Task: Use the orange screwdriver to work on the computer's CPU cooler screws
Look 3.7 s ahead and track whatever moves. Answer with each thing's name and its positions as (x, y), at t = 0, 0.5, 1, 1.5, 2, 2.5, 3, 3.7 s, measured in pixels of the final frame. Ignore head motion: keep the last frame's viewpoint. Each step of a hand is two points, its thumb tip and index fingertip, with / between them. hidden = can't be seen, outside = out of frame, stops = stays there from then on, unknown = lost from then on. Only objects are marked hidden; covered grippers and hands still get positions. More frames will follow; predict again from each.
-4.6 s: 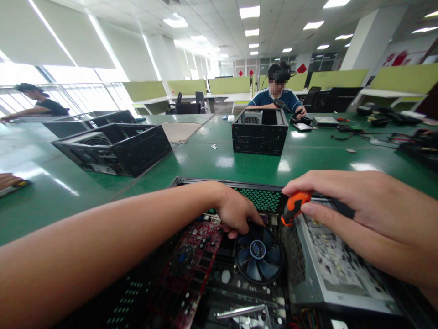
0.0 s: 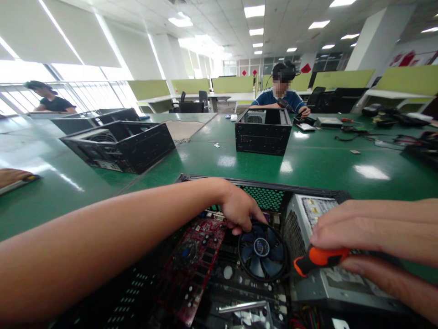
orange and black screwdriver: hidden hidden (307, 264) (304, 252) (304, 201) (302, 203) (306, 202) (306, 202)
left hand: (238, 236)/(267, 247) (239, 237)/(265, 245) (240, 236)/(264, 246) (242, 236)/(265, 242) (243, 233)/(268, 235) (239, 234)/(265, 235) (242, 232)/(268, 234) (244, 233)/(269, 236)

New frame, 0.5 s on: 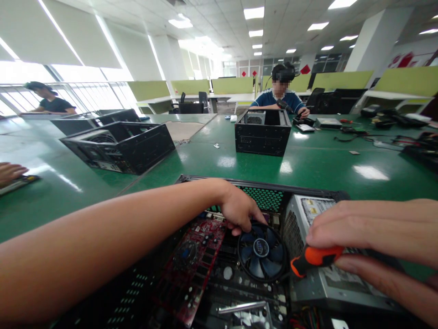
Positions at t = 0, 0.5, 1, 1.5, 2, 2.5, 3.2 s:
orange and black screwdriver: hidden (306, 265) (304, 253) (304, 201) (302, 203) (306, 202) (305, 202)
left hand: (239, 238)/(265, 246) (240, 237)/(264, 247) (241, 237)/(265, 243) (243, 234)/(268, 235) (239, 234)/(264, 235) (241, 233)/(268, 235) (244, 234)/(269, 236)

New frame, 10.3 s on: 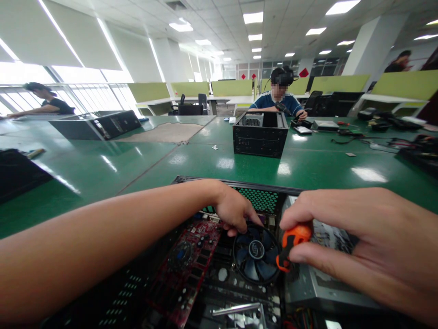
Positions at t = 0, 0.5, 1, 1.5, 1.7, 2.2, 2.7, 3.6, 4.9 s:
orange and black screwdriver: (289, 250) (282, 249) (284, 254) (298, 208) (297, 207) stops
left hand: (235, 237)/(244, 247) (234, 235)/(249, 248) (235, 237)/(251, 249) (233, 243)/(262, 245) (233, 244)/(262, 244) (235, 243)/(263, 242) stops
right hand: (282, 240)/(284, 244) (290, 242)/(267, 247) (286, 250)/(268, 223) (305, 191)/(282, 197) (305, 193)/(281, 196) (302, 196)/(279, 201) (299, 193)/(277, 199) (285, 216)/(271, 193) (280, 222)/(282, 207)

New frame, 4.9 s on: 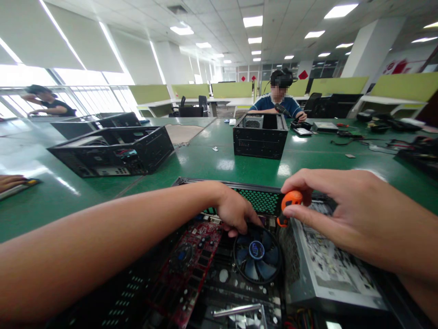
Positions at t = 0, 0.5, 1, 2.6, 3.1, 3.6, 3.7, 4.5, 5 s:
orange and black screwdriver: (287, 208) (254, 258) hidden hidden hidden (279, 260) (278, 259) (292, 207) (292, 207)
left hand: (237, 240)/(262, 240) (232, 243)/(250, 254) (236, 242)/(251, 254) (228, 236)/(249, 248) (229, 234)/(250, 247) (229, 235)/(251, 248) (229, 235)/(252, 247) (236, 237)/(259, 243) (236, 237)/(259, 240)
right hand: (274, 222)/(277, 208) (265, 282)/(252, 270) unknown

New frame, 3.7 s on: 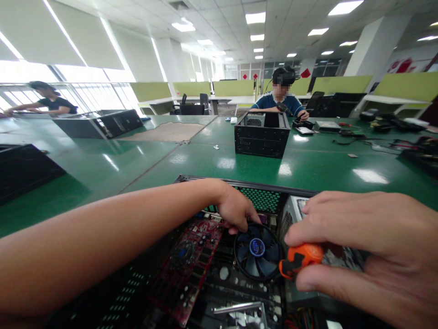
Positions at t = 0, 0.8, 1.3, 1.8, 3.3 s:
orange and black screwdriver: (294, 261) (307, 204) (306, 205) (304, 205) (265, 262)
left hand: (234, 234)/(257, 246) (241, 236)/(264, 242) (241, 236)/(264, 239) (242, 236)/(265, 240) (239, 240)/(255, 253)
right hand: (298, 263)/(292, 262) (319, 189)/(294, 197) (314, 191)/(292, 197) (313, 196)/(291, 203) (277, 284)/(254, 263)

